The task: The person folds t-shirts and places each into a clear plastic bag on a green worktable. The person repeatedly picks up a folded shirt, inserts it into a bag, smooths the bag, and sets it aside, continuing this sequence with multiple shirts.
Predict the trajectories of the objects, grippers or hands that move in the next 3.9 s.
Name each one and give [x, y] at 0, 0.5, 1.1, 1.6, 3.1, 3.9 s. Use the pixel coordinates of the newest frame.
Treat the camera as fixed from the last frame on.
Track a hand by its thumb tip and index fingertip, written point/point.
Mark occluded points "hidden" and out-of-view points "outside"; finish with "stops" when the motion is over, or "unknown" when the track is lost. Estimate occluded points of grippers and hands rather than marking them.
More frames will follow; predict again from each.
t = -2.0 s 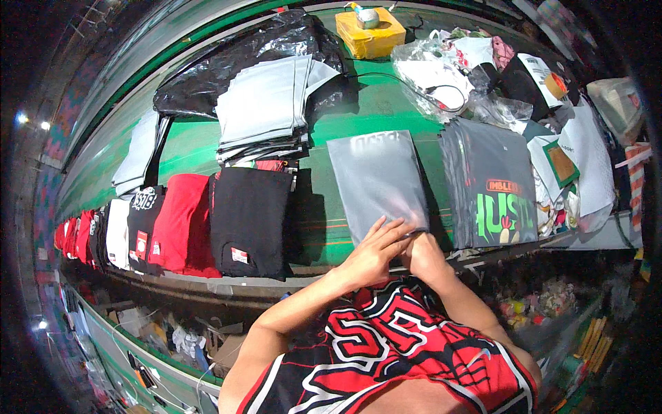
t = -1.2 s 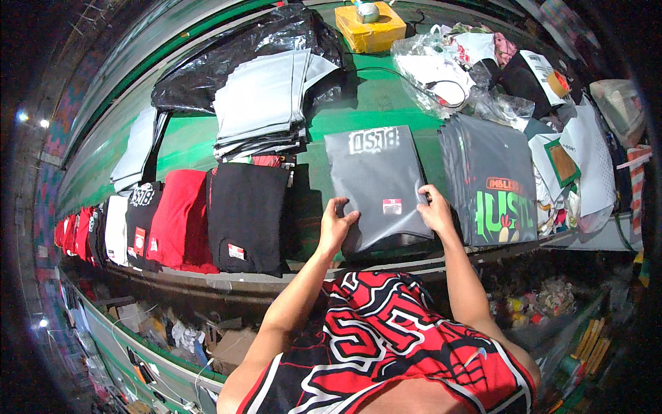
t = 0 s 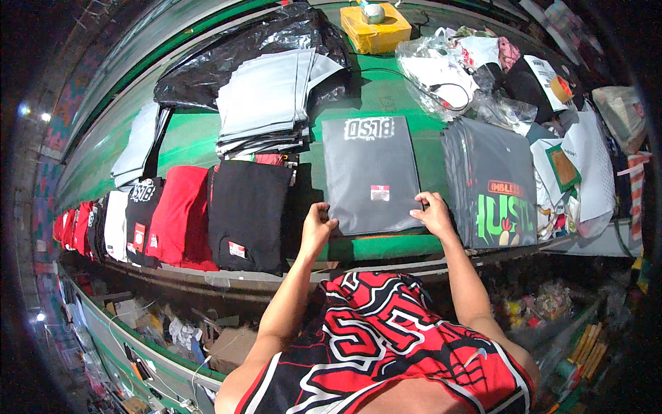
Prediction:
black BLSD t-shirt in a clear plastic bag: [371, 175] [372, 175] [372, 174] [372, 177] [372, 189] [371, 190]
left hand: [336, 220]/[327, 207] [332, 234]/[325, 224] [329, 231]/[328, 222] [334, 219]/[323, 208] [340, 235]/[337, 216] unknown
right hand: [413, 213]/[417, 198] [387, 221]/[390, 219] [362, 239]/[362, 234] [402, 231]/[402, 227] [406, 234]/[410, 213] [373, 187]/[376, 164]

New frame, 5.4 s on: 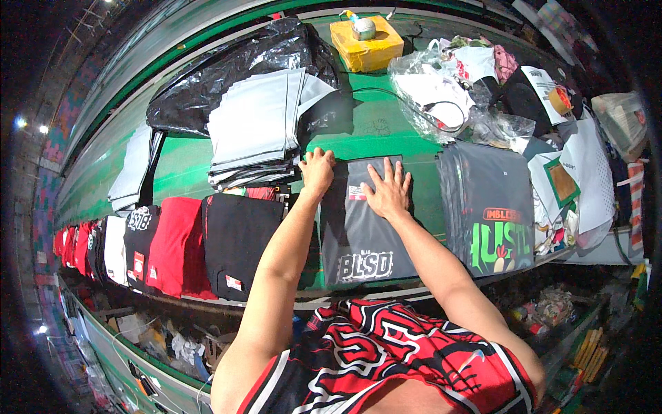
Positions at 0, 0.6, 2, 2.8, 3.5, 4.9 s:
black BLSD t-shirt in a clear plastic bag: [366, 219] [364, 219] [499, 213] [499, 207] stops
empty translucent plastic bag: [254, 114] [254, 114] [254, 114] [254, 116] [269, 127] [358, 211]
left hand: [329, 163]/[329, 159] [326, 201]/[309, 188] [479, 246]/[478, 209] [268, 159]/[271, 152] [289, 151]/[290, 145] [235, 199]/[238, 183]
right hand: [365, 186]/[372, 165] [365, 185]/[372, 165] [405, 252]/[403, 245] [363, 239]/[362, 234] [364, 228]/[362, 229] [309, 232]/[314, 223]

